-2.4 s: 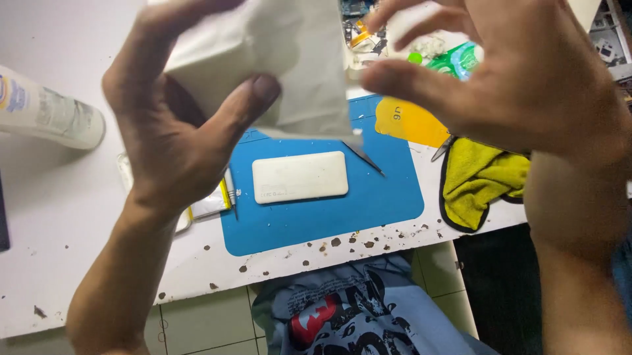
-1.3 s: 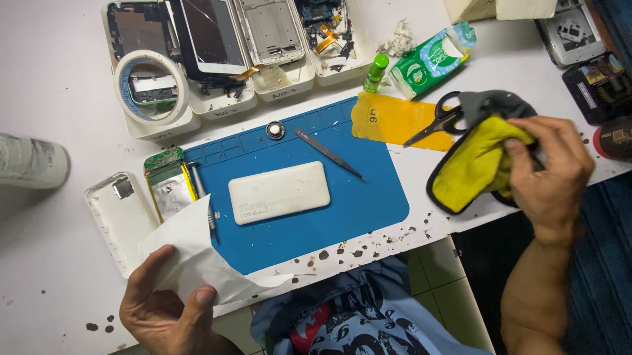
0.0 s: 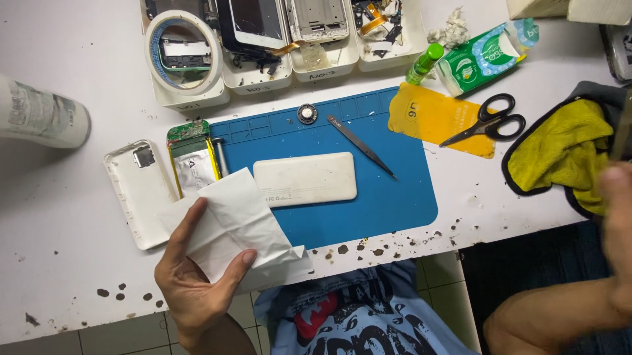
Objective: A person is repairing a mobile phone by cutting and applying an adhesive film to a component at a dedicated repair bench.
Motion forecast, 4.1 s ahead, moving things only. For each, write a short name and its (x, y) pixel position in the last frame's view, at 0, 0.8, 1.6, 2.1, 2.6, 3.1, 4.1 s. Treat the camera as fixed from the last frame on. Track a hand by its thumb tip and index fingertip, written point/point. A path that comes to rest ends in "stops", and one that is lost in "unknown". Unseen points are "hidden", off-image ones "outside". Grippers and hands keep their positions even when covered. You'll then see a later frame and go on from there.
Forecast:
white wipe sheet: (237, 229) (210, 241) (265, 213) (269, 187) (272, 180) (279, 184) (286, 187)
black-handled scissors: (488, 123) (479, 130) (488, 177) (401, 161) (390, 160) (395, 194) (384, 196)
left hand: (250, 252)/(197, 202) (225, 258)/(175, 215) (277, 238)/(247, 188) (277, 211)/(271, 154) (282, 201)/(271, 144) (296, 214)/(282, 156) (302, 217)/(293, 162)

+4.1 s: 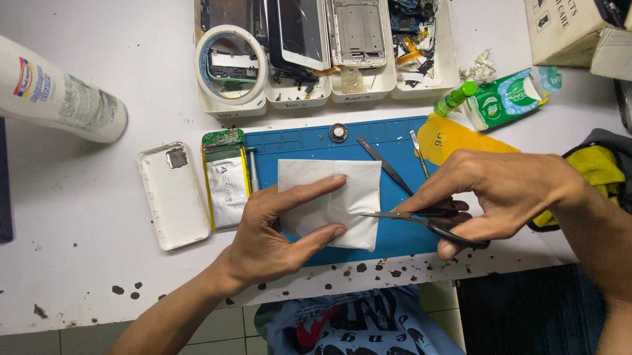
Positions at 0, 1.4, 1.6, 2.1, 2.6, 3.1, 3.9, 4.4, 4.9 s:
white wipe sheet: (331, 203) (333, 207) (333, 206) (333, 210) (333, 209) (336, 214) stops
black-handled scissors: (431, 221) (423, 229) (424, 226) (419, 226) (416, 225) (420, 228) (419, 234) (409, 226) (406, 228)
left hand: (343, 233)/(341, 179) (344, 237)/(342, 183) (344, 237)/(343, 184) (347, 241)/(348, 187) (345, 239)/(345, 187) (347, 244)/(355, 198) (351, 247)/(357, 200) stops
right hand: (443, 259)/(386, 222) (435, 267)/(377, 233) (437, 265)/(385, 231) (431, 267)/(370, 232) (432, 262)/(381, 231) (431, 266)/(380, 232) (431, 270)/(388, 237) (421, 264)/(379, 231) (416, 264)/(376, 230)

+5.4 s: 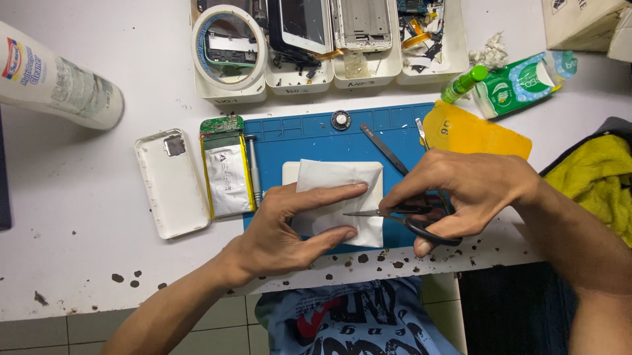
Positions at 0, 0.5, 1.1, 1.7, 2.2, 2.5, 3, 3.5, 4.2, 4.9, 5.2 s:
white wipe sheet: (340, 203) (342, 204) (346, 207) (348, 211) (359, 221) (360, 221) (351, 213) (359, 218) (359, 221) (363, 229) (364, 228)
black-handled scissors: (408, 217) (406, 218) (401, 222) (396, 223) (390, 233) (391, 234) (422, 225) (405, 229) (397, 232) (393, 242) (391, 241)
left hand: (356, 234)/(362, 186) (357, 236)/(364, 188) (362, 240)/(369, 191) (367, 244)/(375, 197) (376, 254)/(390, 204) (374, 257)/(384, 193) (366, 249)/(366, 170) (374, 253)/(377, 179) (377, 258)/(381, 180) (381, 268)/(389, 189) (381, 271)/(388, 188)
right hand: (417, 254)/(377, 219) (418, 254)/(374, 220) (413, 258)/(378, 223) (408, 260)/(402, 210) (395, 261)/(347, 154) (400, 259)/(345, 157) (434, 258)/(373, 145) (419, 259)/(359, 153) (410, 258)/(351, 155) (408, 264)/(351, 164) (407, 266)/(350, 163)

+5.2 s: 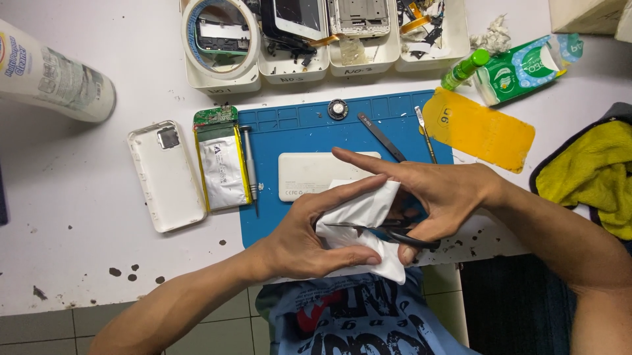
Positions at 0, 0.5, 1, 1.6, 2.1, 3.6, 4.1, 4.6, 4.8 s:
white wipe sheet: (359, 219) (362, 219) (364, 222) (367, 227) (368, 229) (319, 152) (357, 160) (358, 147) (350, 137)
black-handled scissors: (387, 232) (394, 230) (391, 237) (379, 238) (374, 238) (511, 176) (522, 181) stops
left hand: (377, 262)/(384, 177) (376, 264)/(379, 171) (377, 267)/(382, 175) (382, 272)/(394, 183) (383, 269)/(393, 184) (326, 173)/(254, 92) (347, 206)/(305, 90) (350, 174)/(300, 67) (360, 203)/(304, 62)
right hand: (404, 256)/(345, 152) (411, 255)/(339, 152) (410, 262)/(338, 156) (396, 259)/(337, 155) (388, 258)/(333, 152) (511, 193)/(514, 156) (425, 217)/(465, 131) (405, 179)/(410, 162) (364, 197)/(373, 162)

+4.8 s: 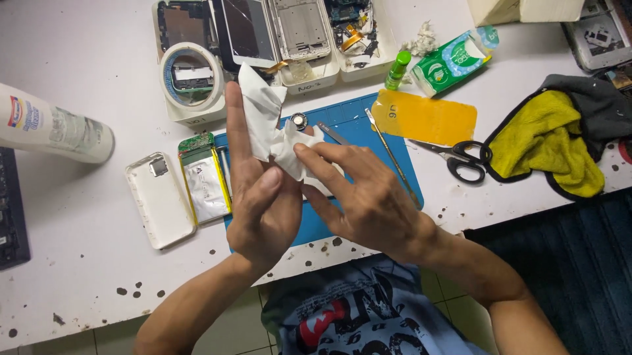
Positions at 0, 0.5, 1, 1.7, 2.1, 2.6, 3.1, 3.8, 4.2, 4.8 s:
white wipe sheet: (276, 133) (311, 148) (308, 143) (284, 132) (240, 169) (243, 158) (240, 161) (242, 165) stops
white wipe piece: hidden hidden hidden (342, 200) (514, 28) (462, 45) outside outside (458, 11) (459, 8)
green wipes packet: (453, 61) (453, 61) (453, 61) (453, 61) (453, 61) (453, 61) (453, 61) (460, 56) stops
left hand: (276, 177)/(232, 83) (289, 218)/(259, 101) (270, 219)/(282, 109) (253, 176)/(255, 110) (231, 174)/(227, 143) (246, 160)/(224, 110) (241, 161)/(225, 119) (246, 166)/(236, 150) stops
right hand: (308, 184)/(302, 152) (356, 190)/(357, 172) (306, 196)/(317, 149) (326, 204)/(326, 200) (464, 56)/(474, 45) (426, 93)/(439, 43) (418, 89)/(422, 28) (429, 56)/(422, 26) (463, 48)/outside (486, 1)/outside

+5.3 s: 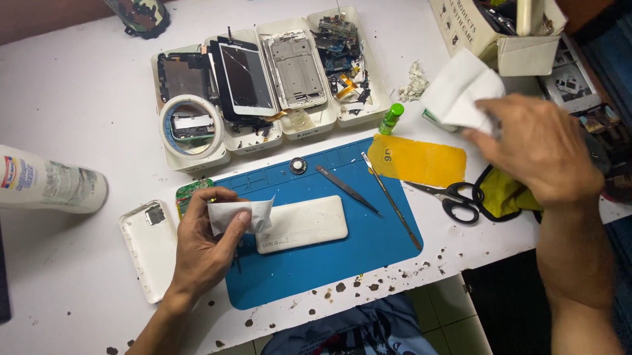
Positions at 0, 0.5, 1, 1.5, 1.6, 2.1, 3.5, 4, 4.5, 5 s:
white wipe sheet: (242, 216) (260, 222) (297, 202) (313, 208) (311, 206) (327, 197) (322, 208) (307, 238) (313, 235) (321, 212)
white wipe piece: (462, 91) (451, 103) (462, 113) stops
left hand: (247, 218)/(235, 197) (261, 222)/(259, 206) (293, 204)/(293, 184) (308, 215)/(298, 172) (306, 214)/(297, 183) (286, 246)/(283, 201) (292, 249)/(279, 203) (293, 249)/(278, 204) (293, 249)/(280, 205) (294, 249)/(282, 207)
right hand: (480, 129)/(483, 102) (453, 140)/(448, 114) (306, 218)/(318, 169) (326, 196)/(307, 187) (323, 201)/(304, 184) (339, 196)/(328, 190) (333, 260)/(319, 213) (330, 282)/(306, 233) (332, 273)/(315, 229) (338, 261)/(322, 222)

